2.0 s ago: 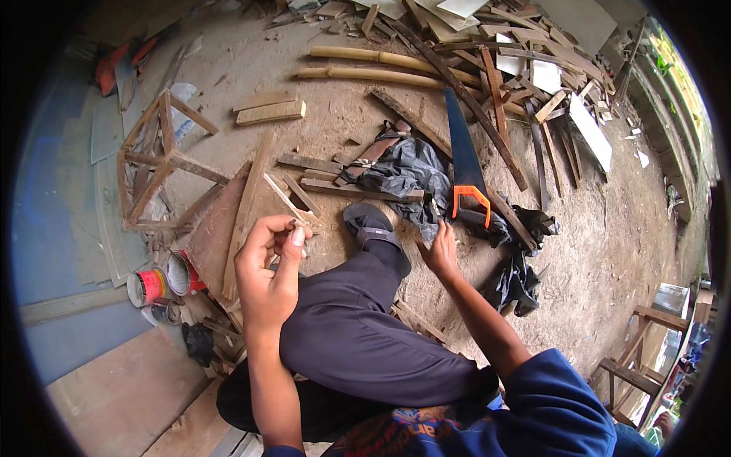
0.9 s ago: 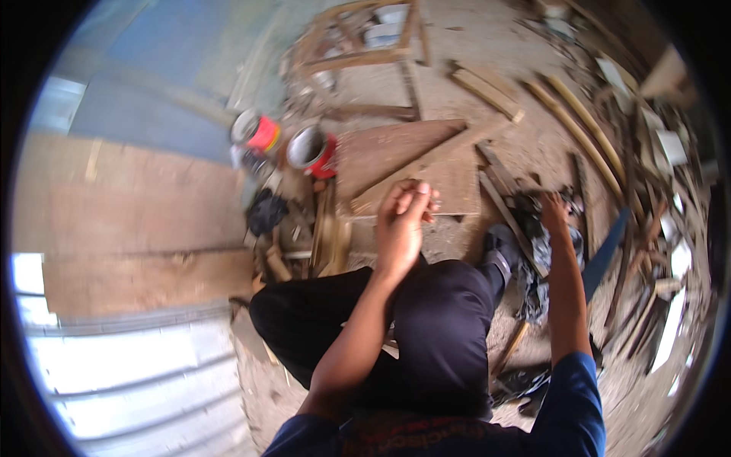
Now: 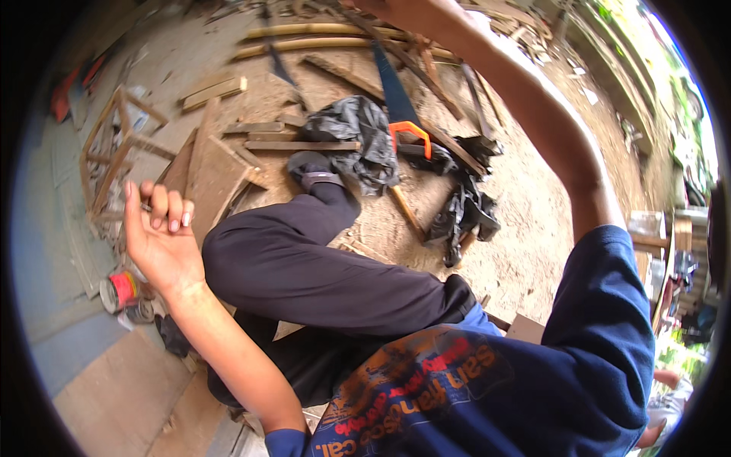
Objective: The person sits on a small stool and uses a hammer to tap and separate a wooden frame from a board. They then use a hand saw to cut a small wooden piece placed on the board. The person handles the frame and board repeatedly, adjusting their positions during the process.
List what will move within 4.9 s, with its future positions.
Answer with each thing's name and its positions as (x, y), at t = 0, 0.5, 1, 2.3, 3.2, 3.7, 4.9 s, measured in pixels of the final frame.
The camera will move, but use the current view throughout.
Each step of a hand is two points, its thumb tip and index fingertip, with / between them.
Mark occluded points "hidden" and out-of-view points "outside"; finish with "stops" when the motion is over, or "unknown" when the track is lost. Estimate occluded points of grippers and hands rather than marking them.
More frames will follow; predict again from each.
brown wooden machete sheath: (313, 113) (388, 145) (331, 141) (138, 321) (165, 369) (140, 373) hidden
machete with wooden handle: (466, 241) (466, 241) (462, 231) (195, 312) (225, 351) (189, 309) hidden
left hand: (127, 187)/(150, 193) (326, 84)/(332, 94) (235, 108)/(261, 126) (132, 349)/(117, 323) (143, 368)/(151, 339) (227, 395)/(228, 384) (183, 329)/(183, 318)
right hand: (364, 1)/outside (424, 136)/(428, 101) (450, 240)/(458, 246) (335, 318)/(344, 296) (233, 360)/(258, 358) (194, 320)/(194, 310) (201, 326)/(198, 319)

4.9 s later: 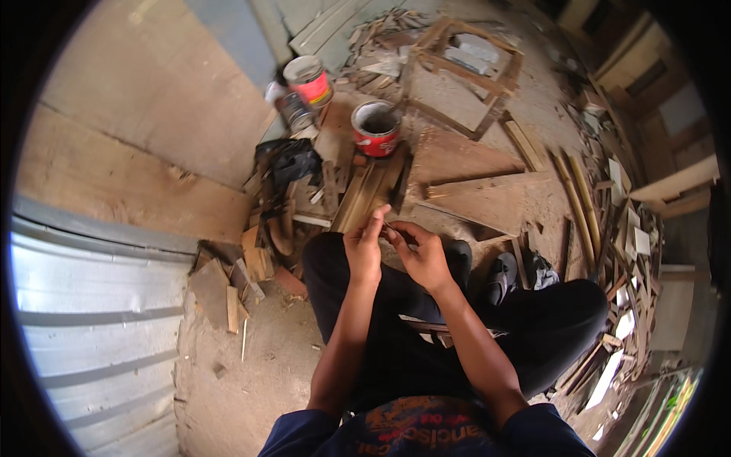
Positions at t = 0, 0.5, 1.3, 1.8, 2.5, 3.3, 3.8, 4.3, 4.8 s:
grey-black plastic bag: (543, 272) (543, 272) (543, 272) (573, 280) (586, 268) (552, 261) (560, 265) (572, 260) (562, 261)
short dark wooden slat: hidden (587, 262) (528, 260) (530, 254) (523, 254) stops
left hand: (377, 210)/(384, 206) (491, 233)/(494, 238) (506, 281)/(521, 269) (513, 261)/(523, 261) (575, 237)/(576, 234) (559, 218)/(555, 211) (534, 267)/(548, 245) (537, 260)/(555, 240) (544, 248)/(540, 248)
right hand: (391, 235)/(391, 227) (617, 328)/(610, 320) (528, 329)/(522, 329) (602, 300)/(597, 300) (630, 292)/(628, 292) (537, 294)/(536, 291) (567, 280)/(563, 283) (595, 268)/(590, 264) (573, 282)/(571, 280)

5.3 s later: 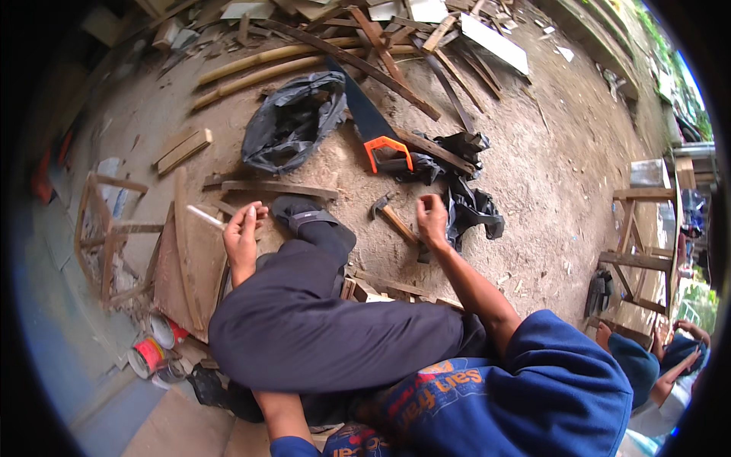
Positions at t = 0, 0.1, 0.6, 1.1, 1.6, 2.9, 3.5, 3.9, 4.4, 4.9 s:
claw hammer with wooden handle: (395, 221) (395, 221) (399, 212) (390, 200) (212, 120) (302, 334) (279, 313) (286, 261) (292, 137) (292, 135)
long wooden strip with nails: (183, 246) (183, 246) (188, 235) (187, 226) (203, 257) (256, 250) (180, 281) (190, 296) (201, 287) (214, 278)
left hand: (255, 206)/(263, 201) (240, 210)/(249, 204) (205, 266)/(182, 269) (199, 261)/(192, 265) (209, 280)/(229, 268) (244, 294)/(251, 297) (190, 307)/(216, 297) (197, 317)/(220, 304) unknown
right hand: (419, 199)/(422, 202) (427, 202)/(431, 203) (392, 213)/(400, 210) (387, 198)/(392, 196) (227, 88)/(228, 80) (297, 336)/(305, 343) (283, 318)/(282, 313) (277, 250)/(276, 247) (293, 103)/(298, 137) (277, 124)/(278, 132)

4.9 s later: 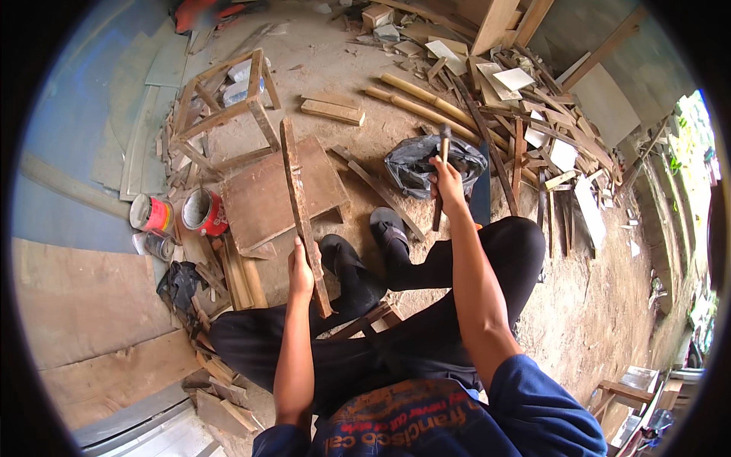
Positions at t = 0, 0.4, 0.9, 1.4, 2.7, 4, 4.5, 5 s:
claw hammer with wooden handle: (442, 174) (443, 178) (423, 195) (393, 224) (366, 232) (351, 205) (368, 224) (394, 229)
long wooden strip with nails: (300, 215) (298, 219) (298, 184) (323, 139) (282, 176) (288, 201) stops
left hand: (291, 238)/(314, 249) (291, 242)/(316, 250) (334, 218)/(328, 217) (352, 185)/(350, 187) (317, 210)/(316, 212) (299, 237)/(278, 220) (302, 239)/(283, 220) (297, 219)/(298, 211)
right hand: (434, 158)/(427, 163) (436, 168)/(436, 185) (406, 193)/(412, 208) (370, 230)/(384, 243) (366, 213)/(363, 239) (330, 194)/(341, 207) (355, 211)/(363, 226) (390, 205)/(382, 222)

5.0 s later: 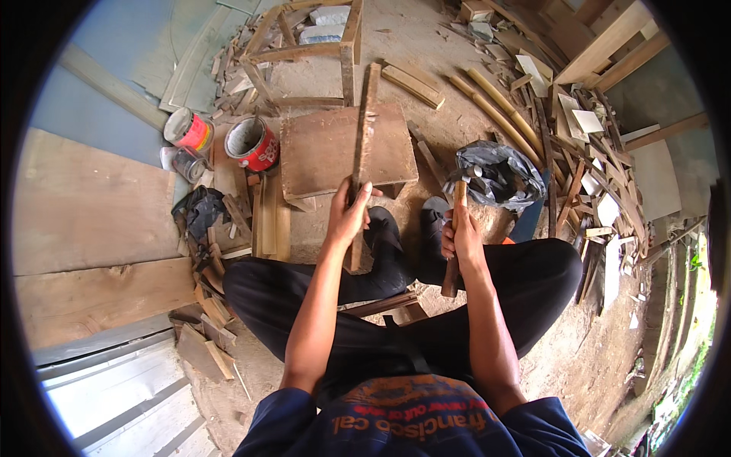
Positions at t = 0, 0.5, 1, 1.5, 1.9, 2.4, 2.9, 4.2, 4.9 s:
claw hammer with wooden handle: (457, 226) (455, 218) (452, 221) (451, 220) (451, 220) (449, 181) (444, 193) (435, 234) (438, 232)
long wooden strip with nails: (363, 163) (392, 193) (355, 161) (334, 167) (349, 172) (344, 169) (344, 169) (354, 162) (354, 151)
left hand: (366, 184)/(365, 175) (390, 195)/(400, 203) (350, 162)/(361, 158) (336, 154)/(344, 166) (378, 161)/(363, 163) (397, 176)/(391, 164) (397, 176)/(390, 164) (386, 155)/(382, 146) (363, 158)/(330, 152)
right hand: (462, 202)/(447, 215) (451, 206)/(451, 204) (446, 211)/(455, 205) (444, 211)/(453, 206) (442, 214)/(452, 207) (445, 193)/(457, 161) (445, 201)/(453, 174) (433, 243)/(424, 213) (437, 241)/(430, 209)

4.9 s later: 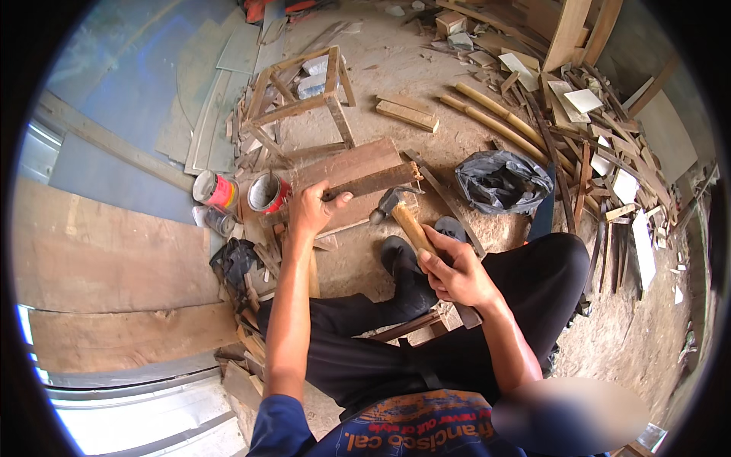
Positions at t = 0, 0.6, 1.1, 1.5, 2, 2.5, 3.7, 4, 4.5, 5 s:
claw hammer with wooden handle: (425, 248) (421, 248) (444, 223) (435, 224) (426, 226) (442, 250) (461, 244) (455, 240) (459, 236) (448, 208)
long wooden strip with nails: (346, 191) (343, 194) (346, 190) (341, 199) (341, 196) (341, 196) (348, 194) (363, 188) (370, 193) (377, 201)
left hand: (354, 195)/(331, 194) (330, 177)/(321, 197) (356, 180)/(342, 196) (355, 190)/(339, 187) (408, 171)/(407, 178) (486, 153)/(470, 147) (318, 201)/(329, 187) (339, 198)/(355, 208) (388, 191)/(375, 180) (399, 197)/(389, 186)
right hand: (422, 256)/(417, 228) (419, 253)/(414, 229) (434, 227)/(445, 196) (431, 236)/(441, 205) (427, 243)/(432, 211) (441, 247)/(443, 240) (452, 238)/(454, 227) (448, 234)/(450, 221) (452, 236)/(463, 214) (446, 222)/(456, 191)

